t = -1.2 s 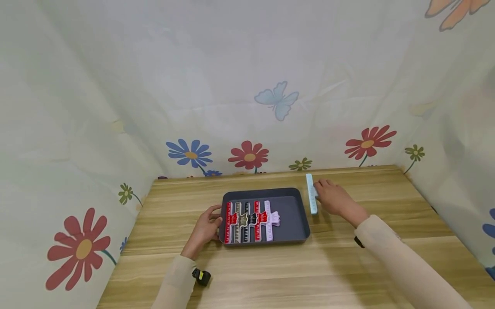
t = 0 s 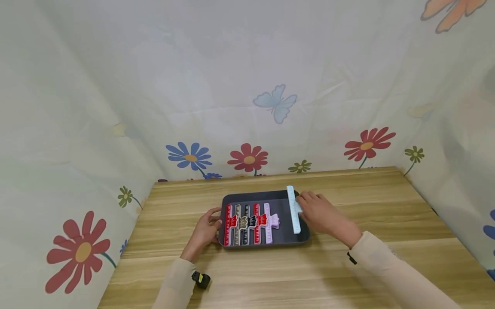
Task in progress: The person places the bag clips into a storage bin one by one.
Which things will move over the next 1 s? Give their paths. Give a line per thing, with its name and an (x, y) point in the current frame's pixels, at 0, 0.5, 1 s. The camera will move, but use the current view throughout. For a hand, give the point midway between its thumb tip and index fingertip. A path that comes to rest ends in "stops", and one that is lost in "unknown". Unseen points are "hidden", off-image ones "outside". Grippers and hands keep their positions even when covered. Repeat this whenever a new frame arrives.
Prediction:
light blue bag clip: (294, 209) (286, 215) (284, 219)
right hand: (292, 204) (284, 210) (283, 213)

